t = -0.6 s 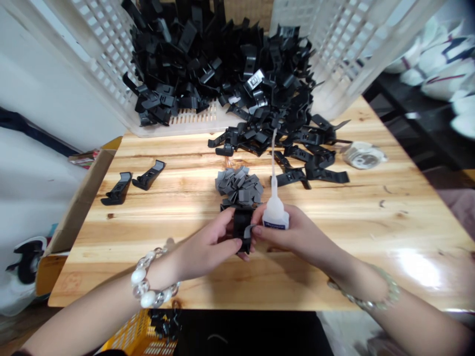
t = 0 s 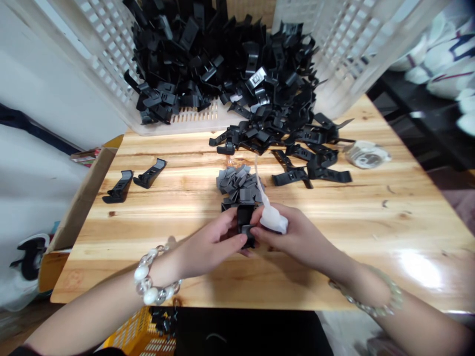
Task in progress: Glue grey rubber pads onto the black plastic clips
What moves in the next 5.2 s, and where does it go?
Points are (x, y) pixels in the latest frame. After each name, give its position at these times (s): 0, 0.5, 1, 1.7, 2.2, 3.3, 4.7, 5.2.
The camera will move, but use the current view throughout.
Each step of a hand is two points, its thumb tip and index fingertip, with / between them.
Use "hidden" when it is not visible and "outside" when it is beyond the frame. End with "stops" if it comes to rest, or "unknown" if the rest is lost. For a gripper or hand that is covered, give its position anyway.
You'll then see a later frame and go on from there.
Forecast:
white glue bottle with long nozzle: (272, 219) (279, 217) (277, 220) (274, 217) (270, 220) (335, 176) (345, 178) (346, 178)
grey rubber pad: (246, 230) (246, 234) (247, 236) (247, 231) (245, 230) (240, 222) (242, 227) (243, 228)
left hand: (249, 236)/(259, 213) (242, 237)/(254, 212) (241, 238)/(253, 212) (250, 238)/(258, 211) (249, 236)/(258, 212) (246, 224)/(249, 220) (246, 229)/(252, 226) (248, 229)/(253, 226)
right hand: (250, 230)/(254, 227) (251, 237)/(254, 231) (250, 243)/(255, 231) (250, 233)/(257, 229) (248, 234)/(256, 228) (331, 167)/(336, 182) (329, 176)/(346, 173) (329, 175)/(346, 172)

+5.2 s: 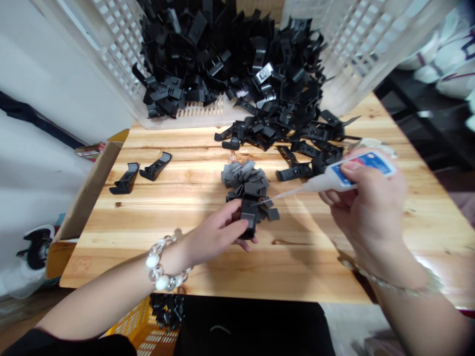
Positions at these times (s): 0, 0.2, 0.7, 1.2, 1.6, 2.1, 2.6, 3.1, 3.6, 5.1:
white glue bottle with long nozzle: (354, 171) (354, 172) (360, 172) (361, 174) (365, 175) (328, 169) (275, 213) (289, 206) (280, 220) (287, 205)
grey rubber pad: (248, 220) (249, 220) (249, 218) (249, 218) (249, 217) (243, 210) (247, 216) (249, 218) (250, 219) (256, 214)
left hand: (253, 220)/(258, 218) (253, 221)/(258, 218) (255, 221)/(256, 222) (255, 220)/(256, 222) (256, 221)/(256, 221) (249, 213)/(252, 209) (252, 220)/(257, 213) (255, 221)/(255, 215) (259, 223)/(257, 219) (257, 225)/(258, 221)
right hand: (337, 168)/(354, 165) (338, 168)/(354, 164) (340, 170)/(359, 164) (340, 170)/(359, 165) (343, 172)/(360, 165) (328, 167)/(339, 164) (259, 238)/(262, 227) (261, 217)/(265, 217) (262, 221)/(262, 219) (264, 210)/(268, 210)

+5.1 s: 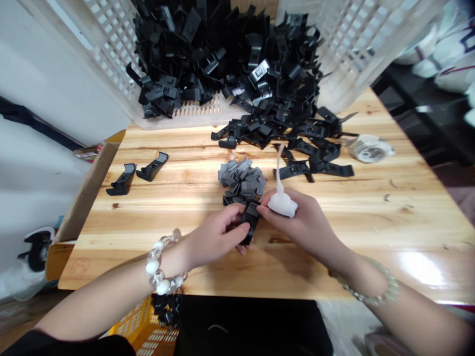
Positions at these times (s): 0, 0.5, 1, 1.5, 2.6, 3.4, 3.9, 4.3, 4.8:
white glue bottle with long nozzle: (282, 204) (280, 208) (278, 207) (272, 218) (278, 212) (275, 209) (284, 202) (298, 189) (297, 188)
black plastic clip: (249, 222) (250, 223) (250, 229) (247, 241) (241, 239) (242, 241) (254, 245) (250, 248) (182, 179)
grey rubber pad: (252, 213) (251, 215) (253, 216) (251, 220) hidden hidden hidden hidden (183, 163)
left hand: (253, 224)/(254, 220) (255, 225)/(255, 223) (255, 223)/(251, 226) (258, 225)/(252, 230) (254, 221)/(254, 240) (256, 220)/(252, 224) (259, 222)/(255, 230) (255, 220)/(253, 229) (192, 165)/(190, 162)
right hand: (259, 209)/(264, 209) (262, 212)/(265, 211) (260, 216)/(263, 214) (253, 222)/(258, 223) (253, 220)/(258, 220) (252, 217)/(258, 217) (256, 211)/(265, 212) (266, 198)/(275, 201) (266, 198)/(276, 202)

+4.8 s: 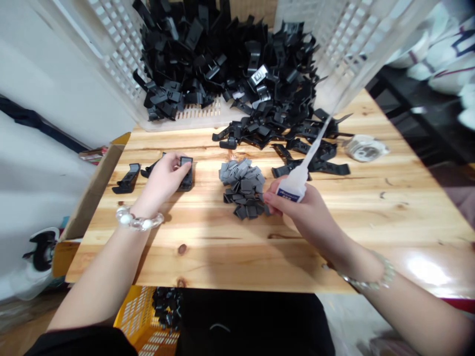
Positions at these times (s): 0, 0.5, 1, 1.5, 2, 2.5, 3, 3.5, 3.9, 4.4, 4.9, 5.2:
white glue bottle with long nozzle: (293, 184) (295, 180) (295, 180) (292, 181) (286, 181) (273, 188) (269, 189) (301, 170) (303, 171) (291, 183) (289, 191) (290, 195)
black plastic clip: (186, 174) (175, 174) stops
black plastic clip with grey pad: (149, 170) (149, 170) (166, 170) (153, 179) stops
black plastic clip: (222, 135) (222, 135) (222, 135) (222, 135) (229, 133) (221, 149) (219, 159) (240, 166) (239, 195) (249, 210) (247, 201) (247, 198)
grey rubber pad: hidden hidden hidden hidden hidden hidden hidden (274, 187) (274, 193) (264, 201) (262, 212) (260, 215)
left hand: (195, 164)/(193, 161) (148, 162)/(143, 160) (176, 183)/(176, 171) (207, 156)/(207, 148) (234, 142)/(228, 128) (228, 153)/(233, 142) (225, 166)/(230, 153) (247, 160)/(242, 161) (249, 197)/(249, 191) (241, 206)/(258, 215) (240, 209)/(251, 199) (241, 209)/(243, 193)
right hand: (264, 194)/(274, 197) (267, 189)/(275, 193) (268, 189)/(276, 193) (268, 190)/(275, 193) (268, 189)/(273, 191) (268, 199)/(266, 195) (268, 202)/(268, 196) (272, 190)/(278, 182) (275, 190)/(279, 184) (268, 202)/(270, 196) (262, 214)/(268, 207) (261, 213)/(267, 210)

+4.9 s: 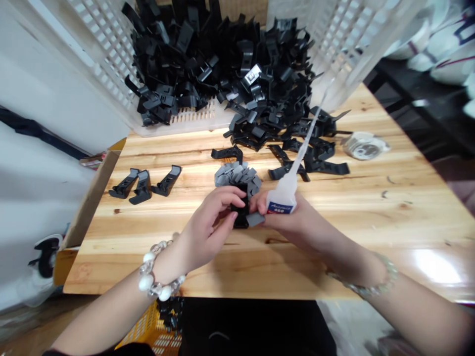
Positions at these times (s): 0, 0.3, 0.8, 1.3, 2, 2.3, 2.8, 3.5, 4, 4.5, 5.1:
white glue bottle with long nozzle: (283, 197) (284, 200) (284, 206) (282, 206) (281, 197) (277, 201) (279, 202) (282, 201) (280, 198) stops
black plastic clip: (240, 207) (240, 204) (241, 209) (242, 208) (238, 208) (237, 209) (238, 210) (240, 212) (238, 216) (240, 218) (245, 217)
grey rubber pad: (255, 219) (254, 222) (253, 221) (253, 219) (247, 215) (247, 217) (254, 219) (252, 216) (252, 217) (253, 220) (246, 214)
left hand: (234, 215)/(244, 206) (234, 216)/(235, 200) (238, 218)/(243, 200) (248, 224)/(247, 205) (242, 222)/(246, 201) (241, 223)/(244, 201) (243, 221)/(246, 201) (248, 223)/(251, 210) (245, 226)/(251, 215) (244, 222)/(258, 218) (243, 222)/(245, 200)
right hand: (255, 221)/(262, 213) (254, 220)/(261, 217) (255, 220)/(260, 218) (256, 220)/(260, 217) (252, 218)/(256, 210) (249, 224)/(250, 211) (252, 221)/(256, 215) stops

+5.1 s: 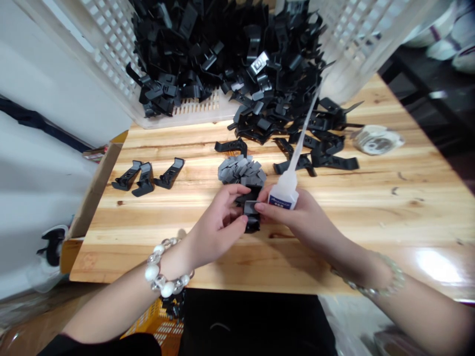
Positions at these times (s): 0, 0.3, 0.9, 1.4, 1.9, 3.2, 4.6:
white glue bottle with long nozzle: (284, 192) (282, 193) (270, 174) (254, 174) (282, 160) (340, 164) (347, 167)
black plastic clip: (251, 210) (248, 208) (235, 202) stops
grey rubber pad: (251, 208) (249, 209) (237, 200) stops
left hand: (247, 215)/(249, 193) (249, 214)/(249, 192) (237, 199)/(230, 182) (244, 202)/(239, 186) stops
right hand: (254, 209)/(261, 207) (253, 209)/(261, 208) (286, 169)/(283, 176) (252, 185)/(256, 165) (285, 159)/(279, 160) (326, 156)/(337, 155) (334, 156)/(342, 156)

